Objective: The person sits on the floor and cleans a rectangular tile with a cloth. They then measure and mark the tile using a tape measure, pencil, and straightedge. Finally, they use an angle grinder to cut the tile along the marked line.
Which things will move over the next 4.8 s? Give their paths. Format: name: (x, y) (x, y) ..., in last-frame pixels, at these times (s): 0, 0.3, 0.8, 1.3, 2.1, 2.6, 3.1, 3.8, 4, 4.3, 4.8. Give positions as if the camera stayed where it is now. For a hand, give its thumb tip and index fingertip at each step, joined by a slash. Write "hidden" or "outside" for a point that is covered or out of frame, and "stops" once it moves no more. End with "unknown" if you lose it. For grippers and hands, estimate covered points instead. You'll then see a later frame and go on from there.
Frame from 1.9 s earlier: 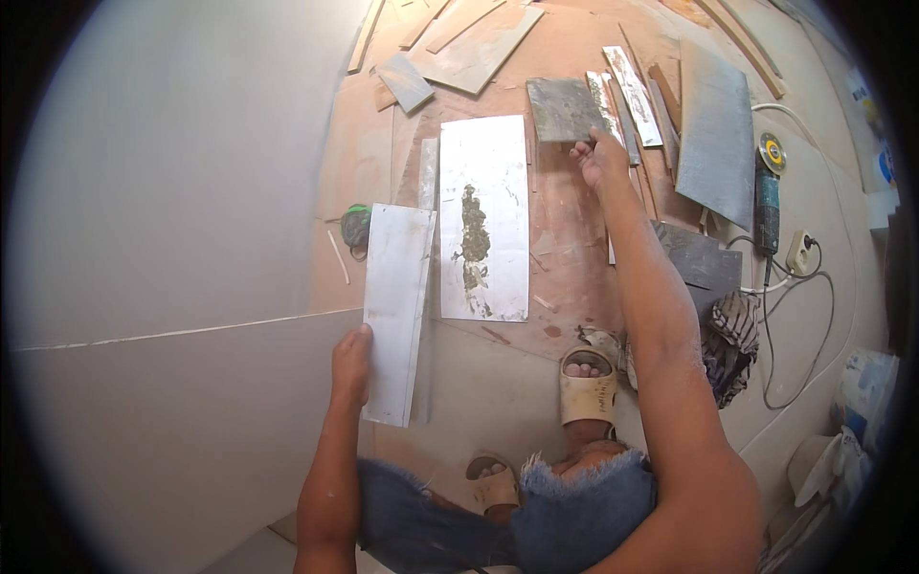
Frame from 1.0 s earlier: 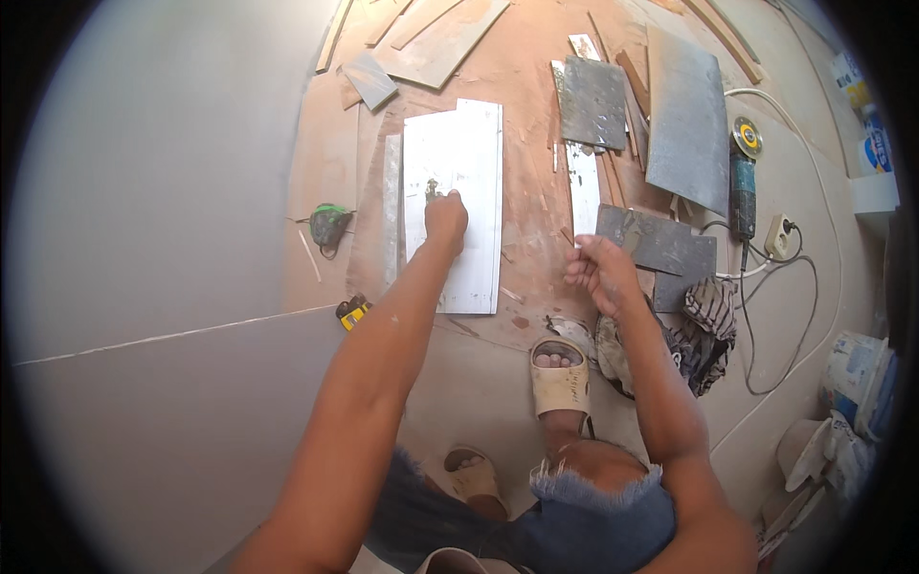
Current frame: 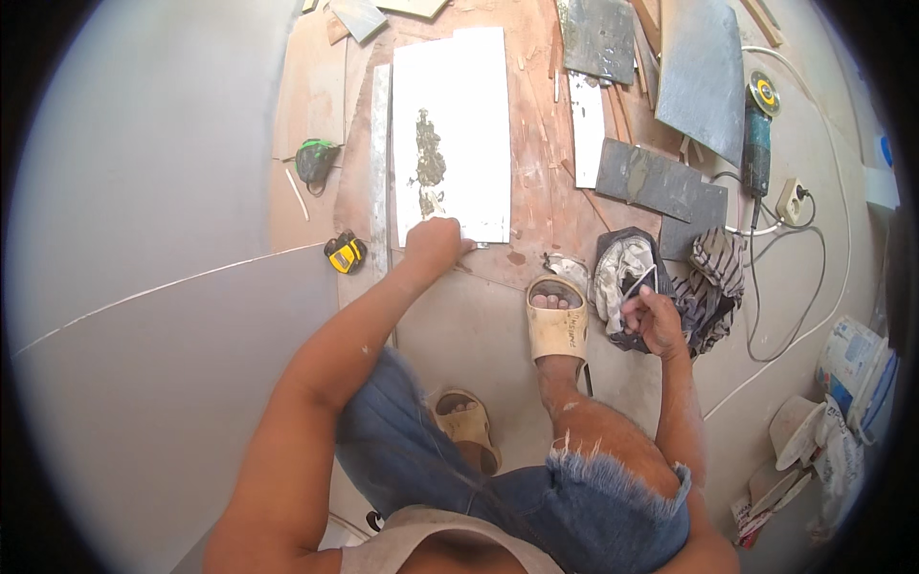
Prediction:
narrow white rectangular tile: (481, 135) (481, 135) (481, 135) (481, 135) (489, 132) (490, 114) (475, 124) (475, 124) (475, 124) (474, 109) (497, 140)
teal angle grinder: (757, 138) (757, 138) (757, 138) (757, 138) (762, 134) (783, 187) (621, 160) (523, 115) (513, 114) (507, 86) (475, 46)
left hand: (470, 247)/(447, 244) (538, 280)/(522, 273) (623, 314)/(630, 294) (607, 325)/(612, 308) (479, 252)/(459, 238) (489, 227)/(462, 213) (553, 274)/(546, 227) (499, 227)/(502, 197) (494, 227)/(495, 188) (467, 234)/(473, 179) (474, 222)/(476, 168)
right hand: (647, 290)/(629, 310) (682, 307)/(644, 317) (689, 303)/(668, 313) (743, 200)/(731, 190) (749, 158)/(763, 163) (762, 207)/(753, 194) (586, 199)/(602, 186) (497, 159)/(518, 144) (491, 156)/(513, 140) (485, 127)/(510, 115) (455, 78)/(490, 71)

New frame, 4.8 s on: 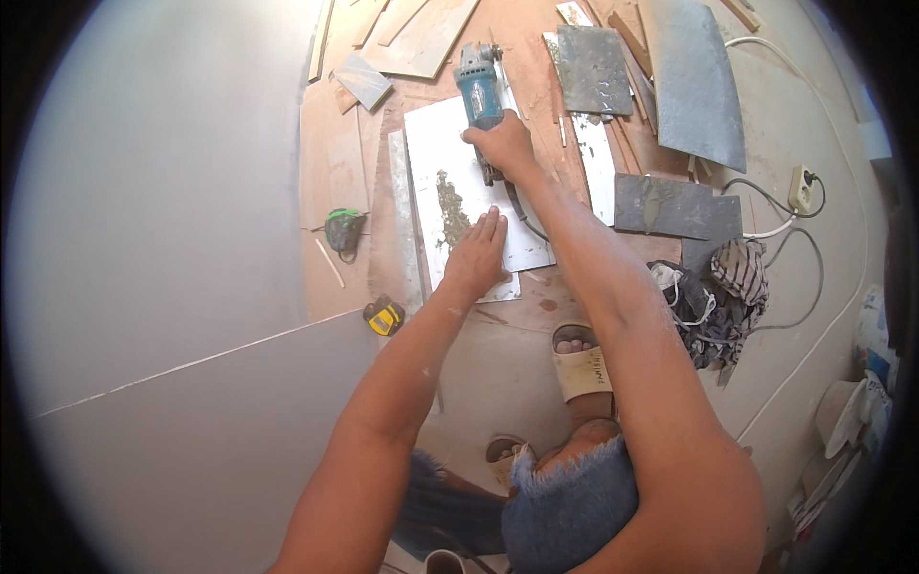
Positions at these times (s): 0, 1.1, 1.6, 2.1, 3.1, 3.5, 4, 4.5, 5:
right hand: (468, 136)/(499, 122) (469, 119)/(491, 114) (469, 118)/(492, 113) (469, 117)/(493, 113) (471, 119)/(485, 122) (470, 118)/(483, 122) (471, 123)/(483, 125) (472, 128)/(486, 130) (476, 133)/(489, 135)

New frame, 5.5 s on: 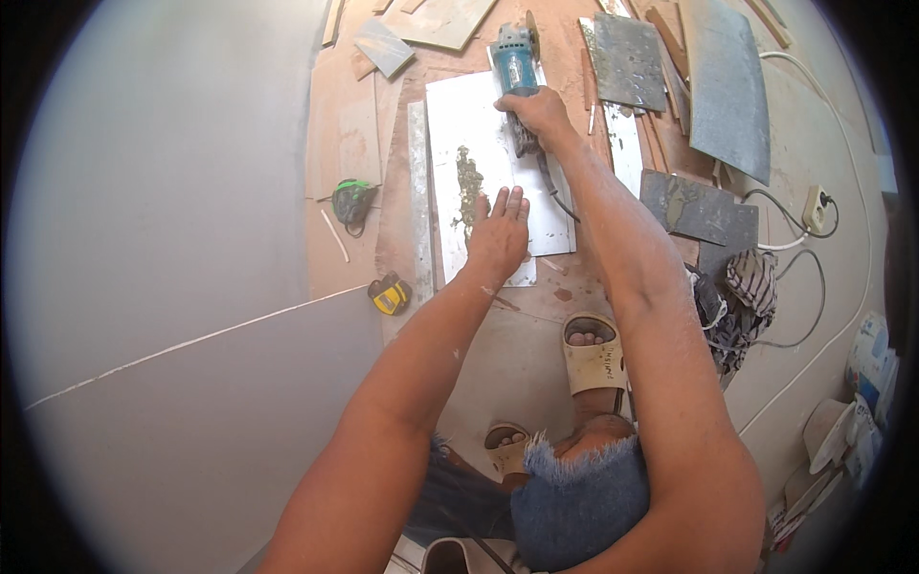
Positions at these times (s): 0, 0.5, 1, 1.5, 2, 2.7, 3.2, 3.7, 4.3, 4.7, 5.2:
narrow white rectangular tile: (531, 166) (530, 168) (530, 171) (530, 173) (529, 176) (531, 187) (533, 189) (533, 196) (534, 205) (535, 211) (535, 216)
teal angle grinder: (517, 73) (517, 73) (516, 79) (518, 81) (517, 85) (518, 96) (519, 96) (520, 101) (522, 107) (523, 111) (525, 117)
right hand: (500, 104)/(516, 107) (500, 106)/(513, 110) (501, 112)/(513, 114) (501, 114)/(513, 117) (501, 118)/(509, 119) (504, 129)/(511, 131) (501, 130)/(519, 132) (505, 136)/(513, 139) (508, 142)/(526, 140) (510, 146)/(523, 148) (511, 152)/(527, 150)

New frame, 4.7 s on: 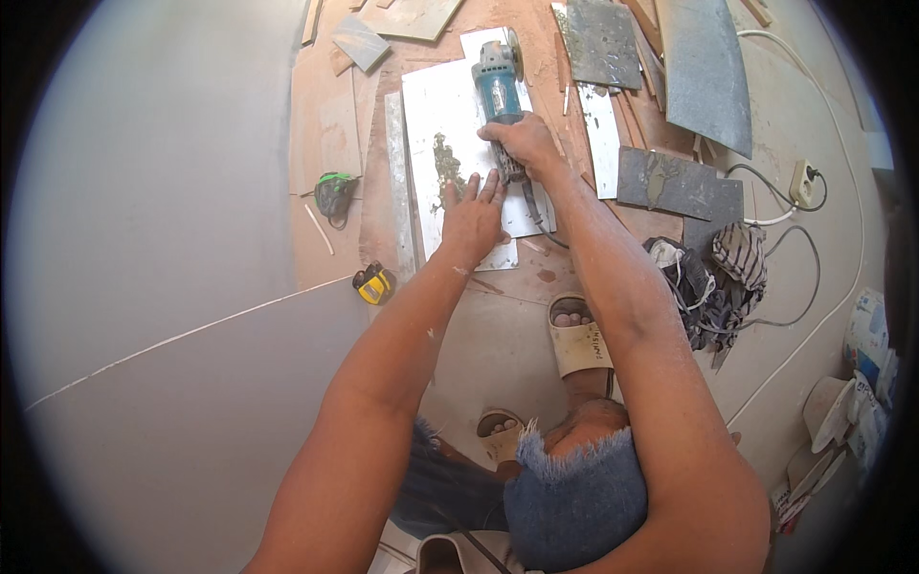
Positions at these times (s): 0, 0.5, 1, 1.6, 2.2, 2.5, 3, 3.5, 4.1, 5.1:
narrow white rectangular tile: (515, 195) (516, 200) (517, 205) (517, 214) (489, 52) (490, 50) (489, 52) (492, 58) (491, 63) (491, 66)
teal angle grinder: (498, 96) (501, 102) (502, 107) (504, 115) (504, 122) (505, 125) (506, 131) (511, 136) (512, 144) (513, 154)
left hand: (503, 240)/(500, 184) (504, 239)/(500, 184) (505, 237)/(500, 188) (502, 240)/(497, 185) (502, 239)/(496, 189) (505, 238)/(495, 194) (503, 239)/(493, 204) (508, 236)/(497, 201) (502, 239)/(497, 192) (503, 236)/(499, 192)
right hand: (487, 132)/(501, 133) (488, 137)/(505, 135) (491, 144)/(507, 141) (491, 150)/(509, 146) (492, 160)/(510, 152) (492, 163)/(511, 155) (492, 172)/(520, 161) (498, 176)/(521, 167) (497, 184)/(516, 175) (498, 195)/(517, 183)

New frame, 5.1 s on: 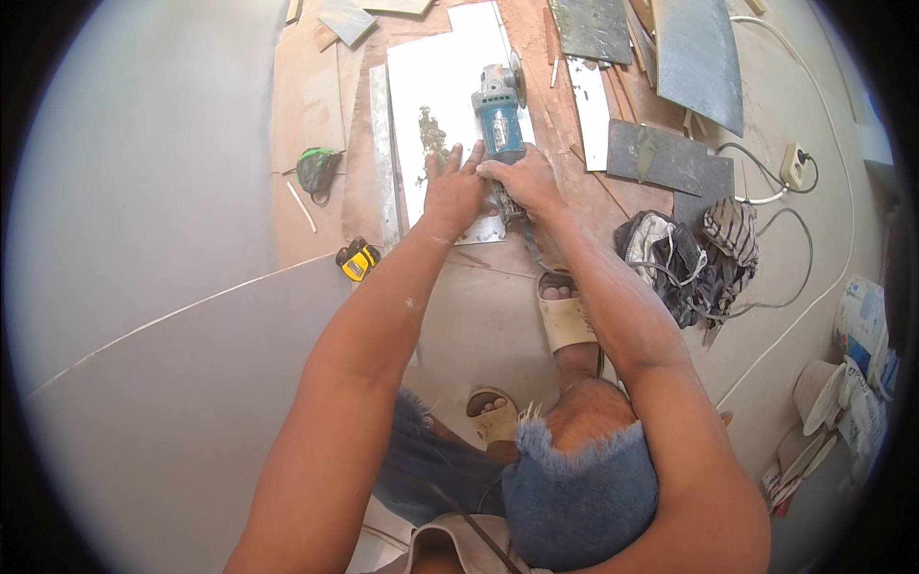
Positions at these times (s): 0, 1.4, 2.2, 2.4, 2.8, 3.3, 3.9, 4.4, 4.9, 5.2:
narrow white rectangular tile: (478, 40) (482, 55) (485, 59) (484, 45) (497, 109) (504, 99) (488, 89) (484, 64) stops
teal angle grinder: (500, 126) (504, 144) (505, 153) (504, 140) (560, 129) (655, 171) (534, 171) (505, 150) stops
left hand: (489, 210)/(484, 166) (485, 206)/(486, 158) (482, 197)/(479, 174) (484, 202)/(483, 158) (488, 215)/(485, 160) (494, 202)/(488, 145) (486, 202)/(482, 144) (485, 204)/(480, 158) (481, 198)/(481, 154) unknown
right hand: (484, 167)/(503, 156) (489, 187)/(512, 172) (488, 199)/(513, 181) (486, 188)/(509, 165) (537, 176)/(562, 151) (620, 235)/(637, 202) (515, 219)/(542, 182) (489, 197)/(515, 175) stops

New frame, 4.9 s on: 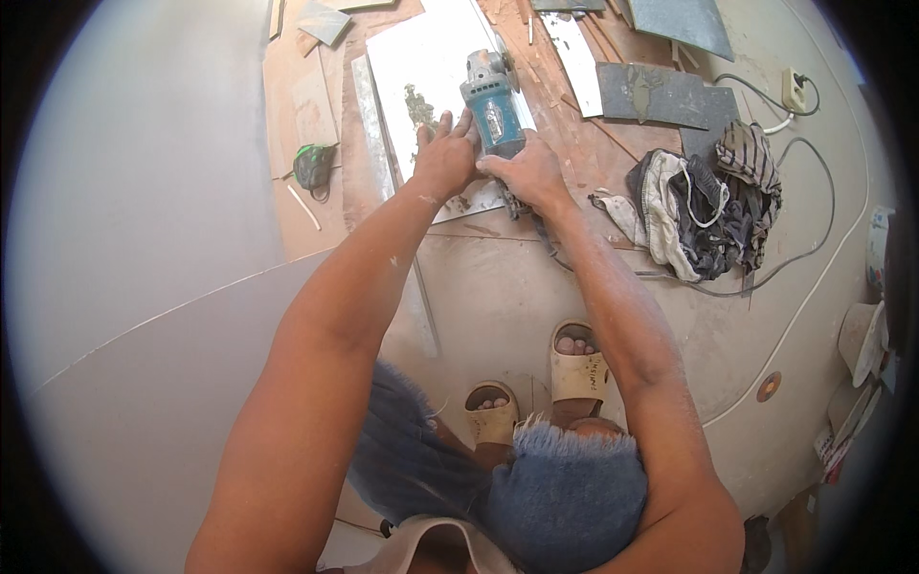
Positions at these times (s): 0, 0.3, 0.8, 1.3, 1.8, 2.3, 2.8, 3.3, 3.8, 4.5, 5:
narrow white rectangular tile: (462, 40) (462, 41) (461, 43) (463, 44) (464, 41) (464, 40) (461, 43) (474, 56) (480, 59) stops
teal angle grinder: (495, 118) (496, 118) (494, 119) (495, 117) (497, 121) (487, 119) (489, 126) (509, 136) (510, 141) (510, 152) (510, 161)
right hand: (485, 163)/(513, 144) (486, 165)/(514, 144) (486, 165)/(515, 145) (487, 165)/(516, 145) (488, 166)/(516, 146) (482, 173)/(511, 151) (483, 175)/(514, 156) (496, 183)/(515, 166) (498, 188)/(521, 170) (497, 199)/(520, 179) (502, 208)/(524, 182)

